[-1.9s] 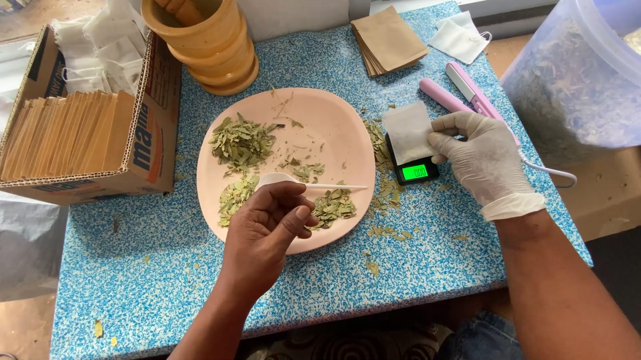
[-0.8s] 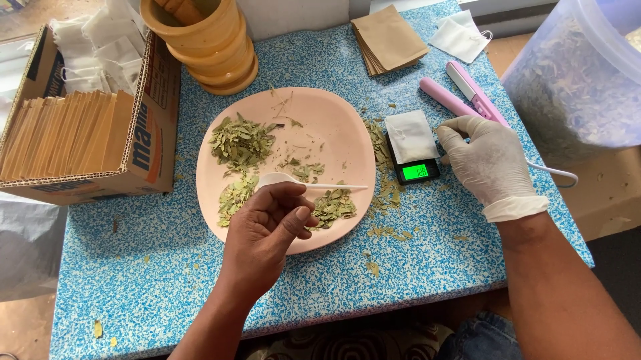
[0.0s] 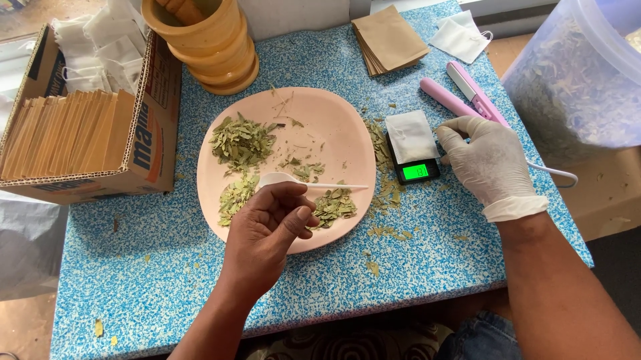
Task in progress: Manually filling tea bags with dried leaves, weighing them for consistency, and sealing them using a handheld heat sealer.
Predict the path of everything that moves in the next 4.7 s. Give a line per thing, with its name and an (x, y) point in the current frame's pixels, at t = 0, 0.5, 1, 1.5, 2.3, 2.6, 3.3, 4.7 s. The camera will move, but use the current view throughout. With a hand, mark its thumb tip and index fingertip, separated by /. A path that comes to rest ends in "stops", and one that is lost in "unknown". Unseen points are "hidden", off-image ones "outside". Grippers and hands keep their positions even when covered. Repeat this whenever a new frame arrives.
white filled tea bag: (411, 137) (411, 137) (411, 137) (368, 132) (295, 205) (300, 201) (300, 204) (292, 215)
left hand: (307, 211)/(307, 193) (308, 212)/(307, 193) (306, 210)/(307, 193) (307, 209)/(306, 188) (302, 213)/(296, 190) (272, 203)/(276, 182) (275, 202)/(273, 194) (289, 224)/(280, 175)
right hand: (442, 133)/(434, 134) (441, 133)/(434, 135) (429, 137)/(430, 124) (386, 148)/(391, 116) (314, 217)/(315, 171) (317, 211)/(318, 166) (317, 211)/(319, 171) (310, 224)/(310, 184)

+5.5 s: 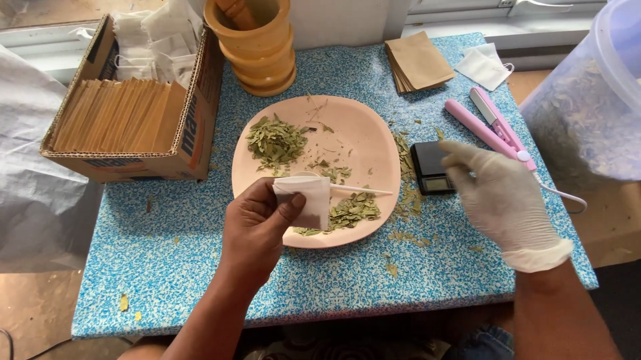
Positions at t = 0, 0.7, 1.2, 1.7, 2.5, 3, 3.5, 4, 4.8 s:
white filled tea bag: (303, 201) (309, 201) (319, 205) (334, 207) (342, 191) (440, 134) (440, 144) (437, 147) (435, 154)
left hand: (302, 199)/(304, 186) (310, 201)/(310, 184) (320, 205)/(317, 187) (337, 211)/(330, 192) (350, 220)/(338, 193) (315, 186)/(311, 166) stops
right hand: (445, 170)/(437, 143) (461, 179)/(447, 154) (417, 188)/(411, 163) (348, 222)/(344, 204) (361, 211)/(358, 191) (452, 150)/(453, 133) (450, 157)/(452, 138) (445, 157)/(456, 138) (464, 148)/(463, 141)

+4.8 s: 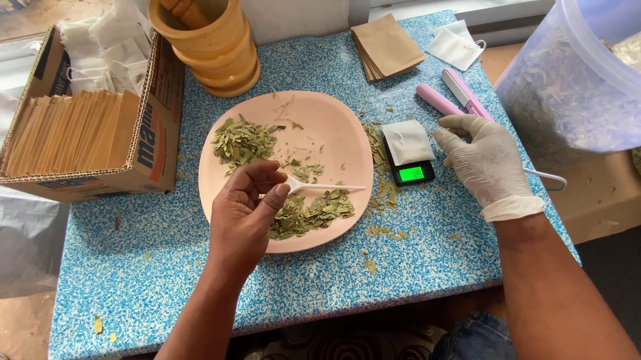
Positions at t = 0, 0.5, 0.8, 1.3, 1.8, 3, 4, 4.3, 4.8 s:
white filled tea bag: (409, 142) (409, 142) (409, 142) (409, 142) (409, 140) (295, 171) (269, 173) (269, 172) (275, 181)
left hand: (286, 188)/(281, 169) (286, 188)/(282, 170) (286, 188)/(281, 168) (285, 188)/(281, 169) (280, 189)/(274, 169) (301, 202)/(299, 188) (261, 178)/(267, 162) (261, 176)/(266, 161) (264, 184)/(270, 172)
right hand: (436, 134)/(435, 126) (436, 134)/(434, 125) (436, 133)/(434, 125) (432, 133)/(434, 124) (424, 136)/(431, 117) (296, 219)/(302, 198) (390, 131)/(393, 109) (451, 132)/(476, 99) (457, 123)/(470, 79)

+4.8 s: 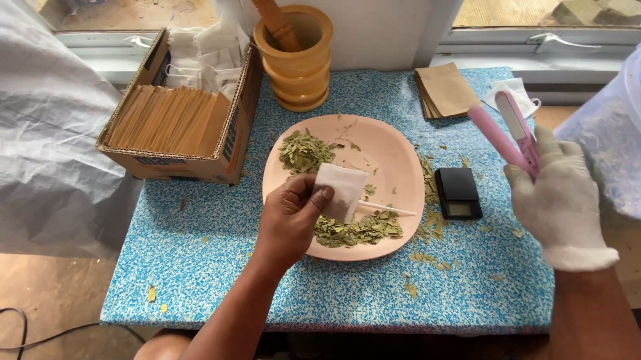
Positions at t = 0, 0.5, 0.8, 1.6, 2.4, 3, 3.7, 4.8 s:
white filled tea bag: (339, 192) (364, 217) (368, 226) (369, 225) (370, 189) stops
pink handheld heat sealer: (516, 143) (404, 214) (406, 216) (402, 217) (405, 188) stops
left hand: (329, 193)/(334, 183) (355, 218)/(359, 205) (360, 219)/(365, 208) (360, 221)/(364, 207) (296, 178)/(295, 169) (301, 185)/(300, 179) stops
right hand: (513, 169)/(531, 132) (404, 241)/(412, 191) (404, 242)/(412, 198) (404, 238)/(410, 203) (410, 214)/(422, 178) (412, 215)/(422, 182) stops

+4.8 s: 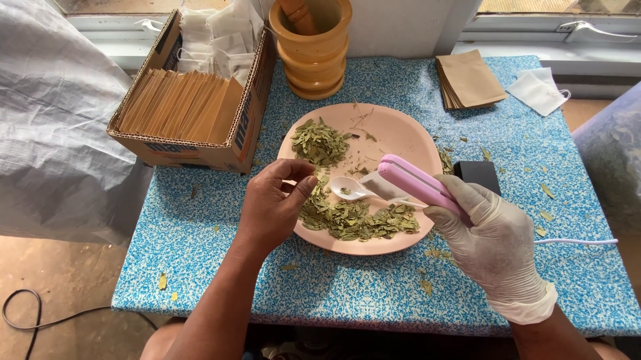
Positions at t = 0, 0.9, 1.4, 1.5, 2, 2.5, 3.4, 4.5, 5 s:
white filled tea bag: (384, 185) (383, 185) (384, 184) (384, 185) (384, 185) (384, 185) (385, 183) (387, 170) (383, 173)
pink handheld heat sealer: (423, 187) (423, 187) (423, 187) (423, 187) (423, 187) (422, 187) (425, 185) (425, 170) (420, 172)
right hand: (430, 211)/(442, 178) (429, 210)/(441, 178) (428, 211)/(441, 176) (429, 211)/(441, 176) (429, 211)/(441, 177) (429, 211)/(441, 177) (430, 209)/(442, 174) (430, 191)/(441, 159) (424, 193)/(436, 162)

